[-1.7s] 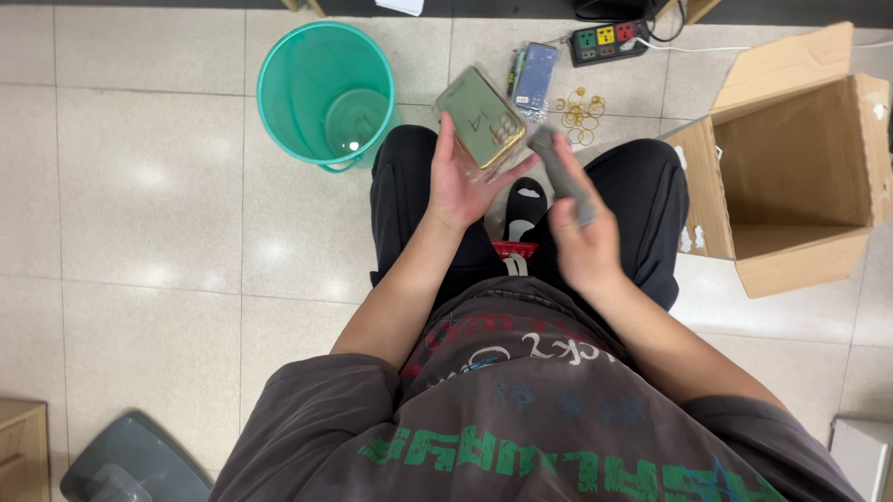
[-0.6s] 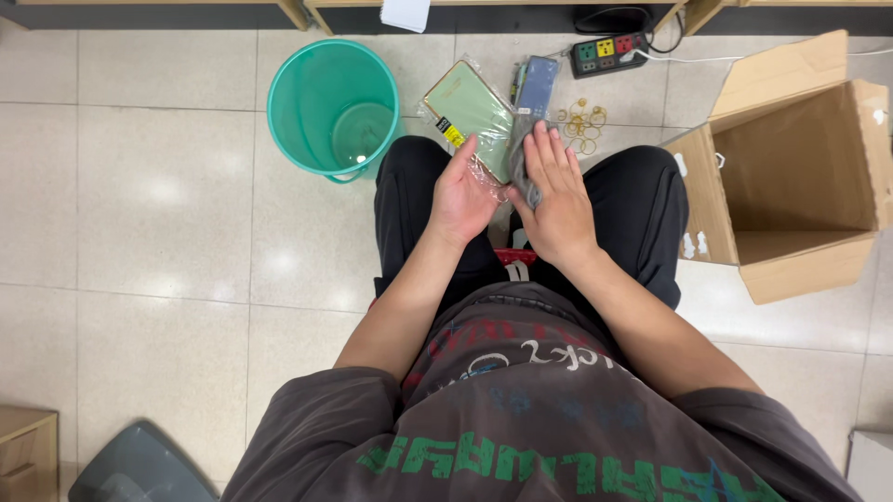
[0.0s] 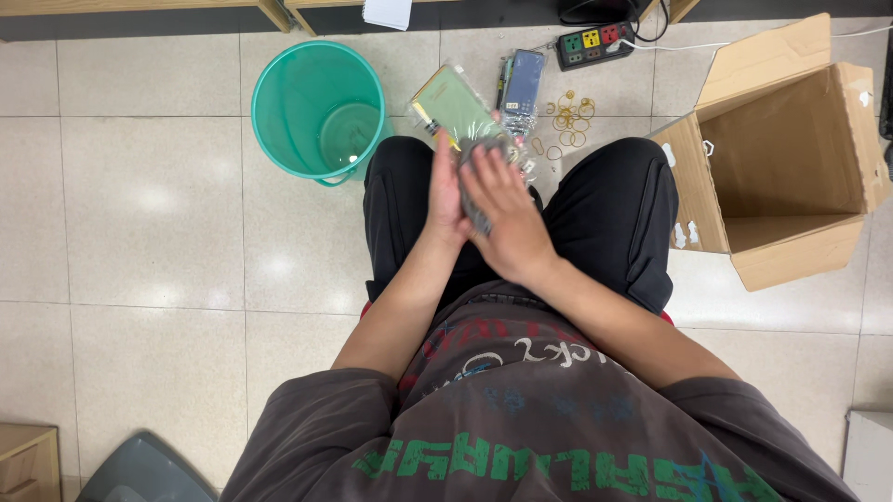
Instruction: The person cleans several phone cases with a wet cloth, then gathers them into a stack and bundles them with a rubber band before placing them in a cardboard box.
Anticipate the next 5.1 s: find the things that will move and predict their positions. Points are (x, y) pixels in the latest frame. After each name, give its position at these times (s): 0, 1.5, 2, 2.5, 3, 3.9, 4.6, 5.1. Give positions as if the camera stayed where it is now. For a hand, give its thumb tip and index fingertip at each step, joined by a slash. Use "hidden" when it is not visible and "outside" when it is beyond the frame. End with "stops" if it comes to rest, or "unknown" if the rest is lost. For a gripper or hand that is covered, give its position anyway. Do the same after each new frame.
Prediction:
green phone case in clear plastic wrap: (460, 116) (486, 149) (487, 145) (495, 159) (494, 171) (497, 180) (500, 181) (454, 154)
gray cleaning cloth: (484, 179) (551, 122) (486, 162) (554, 126) (493, 152) (486, 166) (534, 124) (523, 257)
left hand: (452, 140)/(492, 134) (430, 146)/(494, 131) (427, 147)/(488, 131) (440, 144)/(501, 128) (445, 145)/(500, 131) (435, 141)/(500, 128) (493, 158)/(496, 154) (427, 135)/(440, 135)
right hand: (454, 229)/(463, 176) (551, 136)/(564, 105) (464, 206)/(470, 155) (559, 128)/(544, 144) (473, 189)/(482, 140) (468, 210)/(474, 156) (520, 145)/(520, 99) (532, 277)/(509, 250)

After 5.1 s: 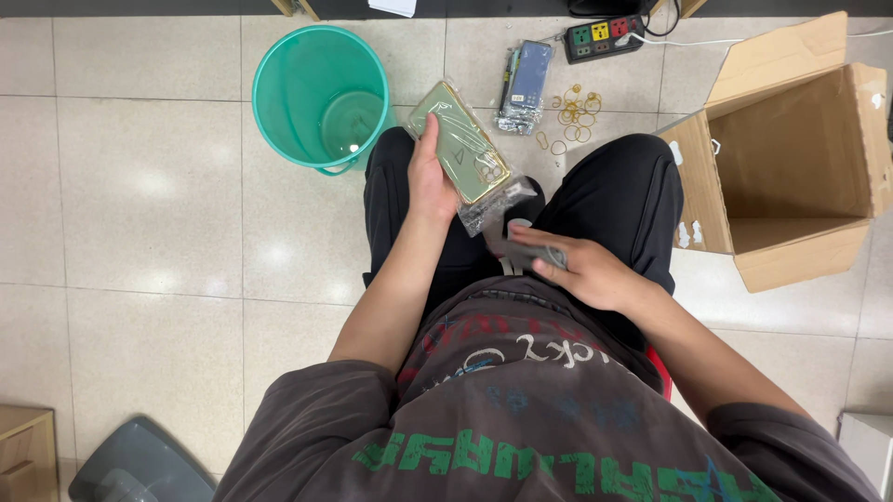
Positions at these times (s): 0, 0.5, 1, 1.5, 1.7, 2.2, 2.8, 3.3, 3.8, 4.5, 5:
green phone case in clear plastic wrap: (460, 144) (509, 167) (487, 153) (512, 124) (482, 116) (453, 113) (451, 116) (453, 110) (482, 120) (500, 131) (495, 153)
gray cleaning cloth: (527, 251) (591, 117) (496, 212) (542, 164) (500, 186) (500, 176) (511, 217) (493, 160) (581, 139) (551, 173) (510, 165)
left hand: (433, 123)/(447, 124) (450, 127)/(499, 103) (430, 119)/(483, 102) (505, 130)/(528, 119) (478, 142)/(506, 132) (454, 123)/(493, 98) (444, 121)/(473, 108) (455, 134)/(479, 128) (450, 124)/(496, 108) (444, 136)/(512, 129) (465, 136)/(513, 130)
right hand: (536, 272)/(514, 243) (587, 140)/(601, 100) (477, 252)/(473, 203) (515, 203)/(533, 149) (472, 237)/(483, 181) (475, 219)/(493, 161) (510, 208)/(516, 219) (475, 195)/(492, 146) (601, 123)/(582, 141) (606, 157)/(561, 154) (495, 209)/(495, 158)

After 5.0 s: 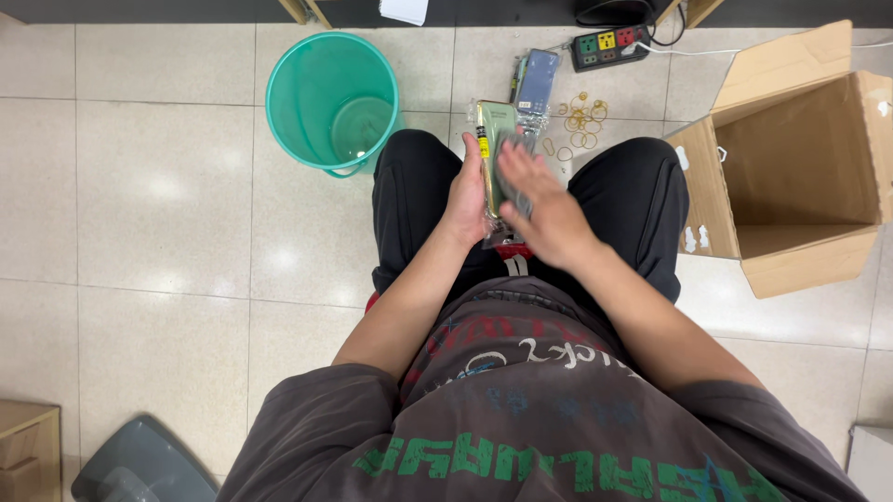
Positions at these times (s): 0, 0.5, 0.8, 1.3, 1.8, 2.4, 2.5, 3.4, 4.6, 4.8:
green phone case in clear plastic wrap: (500, 160) (512, 167) (513, 167) (518, 164) (511, 176) (505, 166) (510, 173) (501, 163) (548, 152) (501, 119)
gray cleaning cloth: (513, 172) (579, 174) (543, 136) (580, 188) (510, 151) (530, 239) (563, 174) (510, 248) (596, 180) (629, 158)
left hand: (470, 144)/(516, 139) (478, 140)/(525, 142) (491, 151)/(528, 150) (485, 136)/(513, 126) (470, 137)/(519, 135) (458, 134)/(507, 123) (464, 140)/(508, 132) (458, 136)/(500, 128) (542, 162)/(560, 162) (499, 138)/(494, 123)
right hand: (499, 215)/(499, 165) (636, 159)/(587, 157) (526, 170)/(530, 125) (626, 158)/(592, 174) (483, 202)/(494, 146) (553, 214)/(530, 233) (605, 147)/(570, 169) (509, 292)/(493, 258) (647, 179)/(607, 170) (666, 162)/(637, 141)

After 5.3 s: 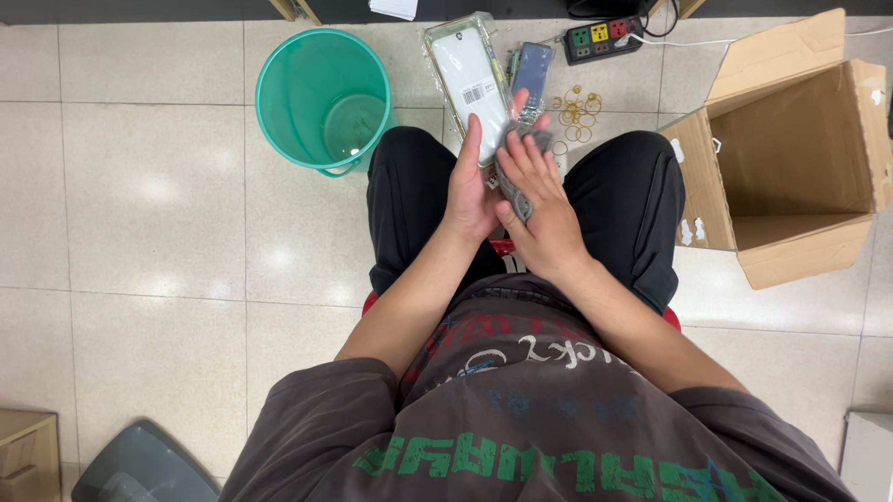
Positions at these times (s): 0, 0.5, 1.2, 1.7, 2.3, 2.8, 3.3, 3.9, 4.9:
green phone case in clear plastic wrap: (472, 88) (471, 87) (474, 95) (480, 96) (467, 93) (484, 111) (483, 120) (478, 134) (481, 139)
gray cleaning cloth: (520, 170) (599, 150) (530, 212) (544, 145) (588, 164) (505, 152) (561, 164) (486, 190) (491, 187)
left hand: (481, 118)/(526, 105) (500, 137)/(495, 97) (453, 126)/(503, 92) (470, 120)/(516, 97) (453, 123)/(485, 97) (470, 111)/(520, 115) (452, 121)/(505, 95) (454, 121)/(487, 106) (444, 123)/(500, 104)
right hand: (496, 210)/(500, 158) (647, 144)/(606, 122) (560, 212)/(533, 231) (527, 174)/(541, 117) (656, 141)/(595, 139) (493, 185)/(497, 134) (631, 151)/(564, 136) (477, 197)/(459, 191) (527, 165)/(488, 176)

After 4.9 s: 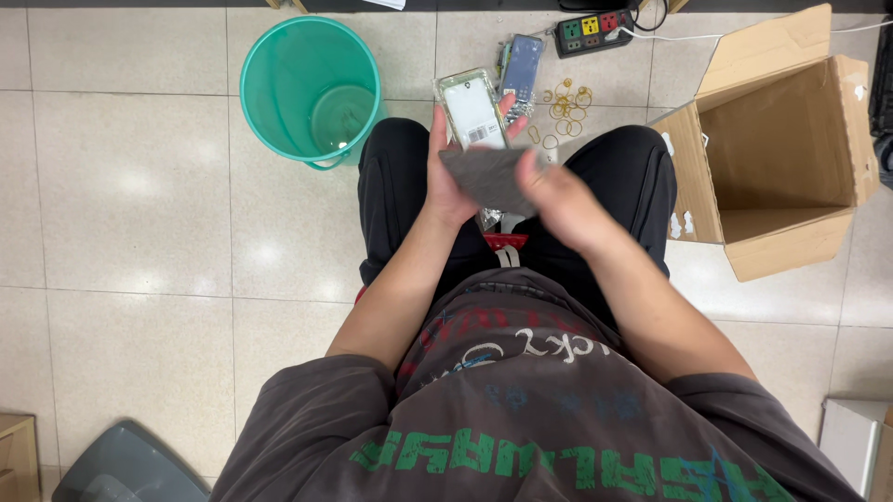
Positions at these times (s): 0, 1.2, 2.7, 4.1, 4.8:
green phone case in clear plastic wrap: (477, 132) (512, 162) (513, 78) (522, 110) (485, 26)
gray cleaning cloth: (488, 180) (518, 104) (608, 10) outside outside
stack of wrapped phone cases with a blue case: (519, 74) (519, 74) (519, 74) (510, 112) (491, 35)
left hand: (440, 115)/(497, 96) (480, 129)/(513, 117) (532, 79)/(491, 71) (529, 98)/(492, 117) (483, 8)/(481, 18)
right hand: (527, 158)/(485, 169) (504, 124)/(488, 68) (593, 113)/(574, 126) outside/(609, 33) outside

